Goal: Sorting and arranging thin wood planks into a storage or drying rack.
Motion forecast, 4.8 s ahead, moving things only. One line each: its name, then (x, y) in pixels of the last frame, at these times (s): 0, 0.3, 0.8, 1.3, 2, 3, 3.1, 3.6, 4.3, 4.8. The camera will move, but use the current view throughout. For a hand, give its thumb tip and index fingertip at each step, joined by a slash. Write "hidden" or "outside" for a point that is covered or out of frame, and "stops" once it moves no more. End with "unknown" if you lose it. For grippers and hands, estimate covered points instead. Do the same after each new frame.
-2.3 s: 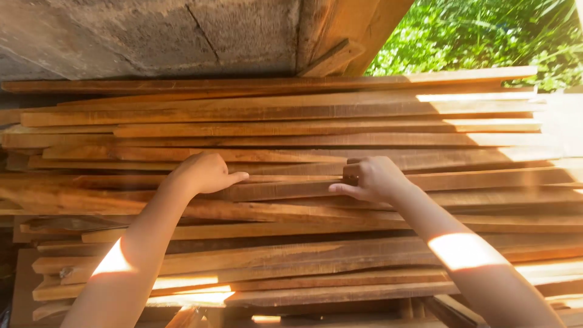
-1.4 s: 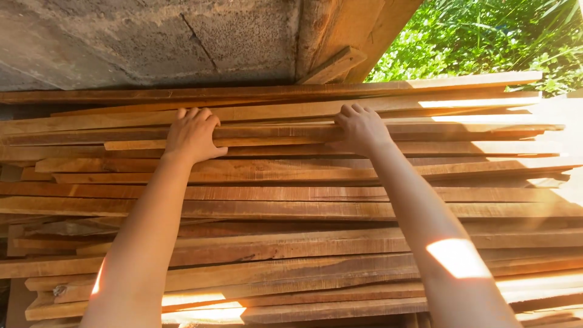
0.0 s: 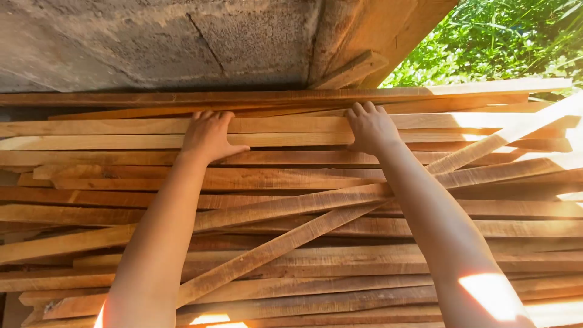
light square-ended wood plank: (282, 125) (287, 129) (284, 199) (317, 285) outside outside outside outside outside outside
pale pointed wood plank: (282, 139) (287, 144) (284, 210) (312, 282) outside stops
left hand: (245, 149)/(231, 120) (241, 153)/(234, 122) (241, 227)/(235, 192) (236, 314)/(234, 265) outside outside outside outside outside outside
right hand: (347, 150)/(354, 117) (351, 151)/(363, 123) (385, 208)/(388, 176) (420, 310)/(411, 259) outside outside outside outside outside outside

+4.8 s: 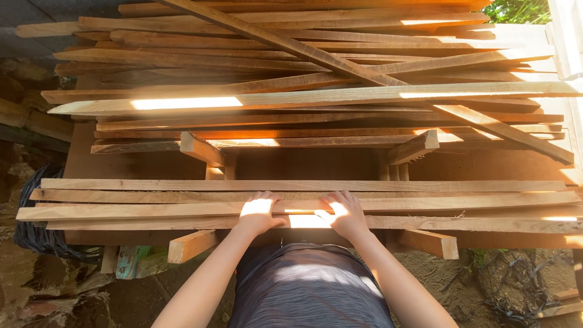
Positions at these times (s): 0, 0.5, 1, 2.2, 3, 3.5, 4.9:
left hand: (285, 223)/(279, 200) (286, 222)/(278, 198) (286, 223)/(280, 199) (281, 230)/(279, 199) (284, 226)/(277, 197) (284, 230)/(276, 196) (269, 115)/(270, 92)
right hand: (323, 216)/(325, 202) (326, 214)/(323, 201) (320, 216)/(322, 203) (310, 232)/(315, 197) (308, 229)/(317, 197) (306, 228)/(314, 195) (350, 117)/(354, 91)

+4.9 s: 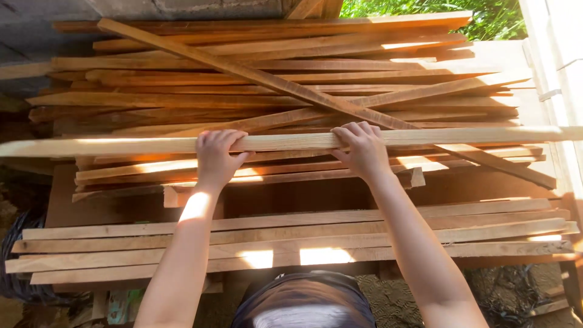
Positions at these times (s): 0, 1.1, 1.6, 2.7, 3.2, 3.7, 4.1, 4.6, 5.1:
pale pointed wood plank: (291, 141) (284, 245) (287, 243) (290, 233) (289, 233) stops
left hand: (248, 156)/(247, 134) (253, 256)/(241, 235) (267, 257)/(253, 230) (265, 256)/(253, 225) stops
right hand: (333, 155)/(335, 130) (304, 249)/(307, 235) (309, 253)/(308, 233) (308, 244)/(313, 233) (303, 240)/(305, 227) (296, 242)/(304, 228) (296, 241)/(304, 227) (295, 243)/(303, 230) (292, 250)/(295, 232)

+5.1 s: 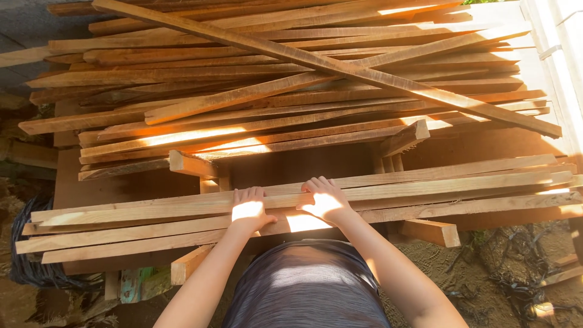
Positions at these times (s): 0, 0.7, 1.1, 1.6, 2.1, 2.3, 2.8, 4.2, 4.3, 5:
dark brown wood plank: (339, 67) (339, 67) (339, 67) (339, 67) (339, 67) (339, 67) (339, 67) (282, 75) (282, 73) (301, 175)
left hand: (274, 221)/(263, 196) (275, 225)/(264, 201) (276, 224)/(265, 195) (276, 228)/(268, 198) (270, 242)/(271, 200) (272, 241)/(272, 199) (279, 176)/(272, 166) (256, 83)/(246, 71) (256, 79)/(244, 71) (280, 190)/(273, 177)
right hand: (304, 212)/(305, 194) (302, 206)/(306, 195) (306, 207)/(302, 194) (306, 206)/(309, 195) (309, 240)/(315, 203) (311, 240)/(313, 202) (330, 121)/(344, 93) (310, 83)/(313, 61) (313, 83)/(313, 64) (329, 183)/(332, 166)

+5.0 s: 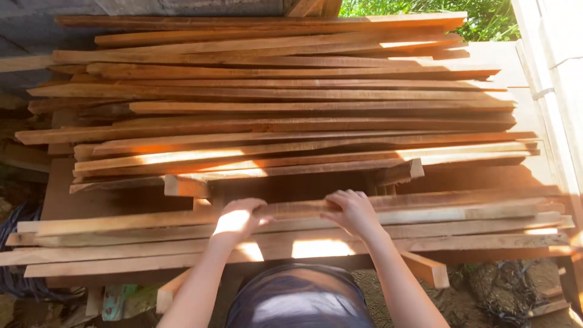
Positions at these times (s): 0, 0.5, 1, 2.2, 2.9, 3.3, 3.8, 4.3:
pale pointed wood plank: (291, 225) (291, 225) (291, 225) (291, 225) (291, 225) (291, 225) (290, 223) (294, 251)
dark brown wood plank: (296, 209) (295, 216) (293, 212) (297, 207) (298, 204) (292, 193) (289, 203) (289, 203)
left hand: (275, 224)/(268, 208) (276, 227)/(266, 212) (278, 229)/(266, 212) (275, 209)/(270, 203) (280, 220)/(271, 206) (274, 211)/(271, 189) (272, 241)/(262, 222) (275, 263)/(271, 245)
right hand: (324, 219)/(327, 202) (322, 220)/(325, 208) (318, 218)/(327, 214) (316, 211)/(323, 202) (314, 209)/(314, 199) (311, 189)/(311, 184) (317, 235)/(321, 217) (303, 266)/(314, 245)

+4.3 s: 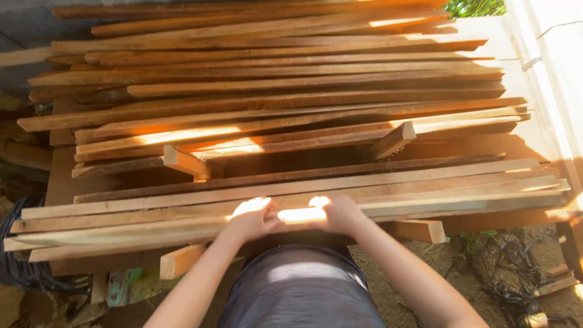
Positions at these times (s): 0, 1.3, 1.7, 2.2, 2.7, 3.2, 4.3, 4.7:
light square-ended wood plank: (292, 199) (292, 199) (292, 199) (292, 199) (292, 199) (290, 198) (291, 184) (291, 186)
left hand: (278, 223)/(274, 208) (267, 225)/(263, 211) (265, 233)/(263, 217) (264, 233)/(263, 219) (264, 234)/(261, 220) (265, 211)/(251, 199) (272, 232)/(257, 202) (270, 235)/(258, 206)
right hand: (306, 225)/(315, 209) (316, 220)/(329, 217) (315, 228)/(321, 215) (315, 228)/(318, 215) (312, 230)/(316, 216) (316, 210)/(318, 190) (329, 212)/(324, 196) (326, 216)/(318, 198)

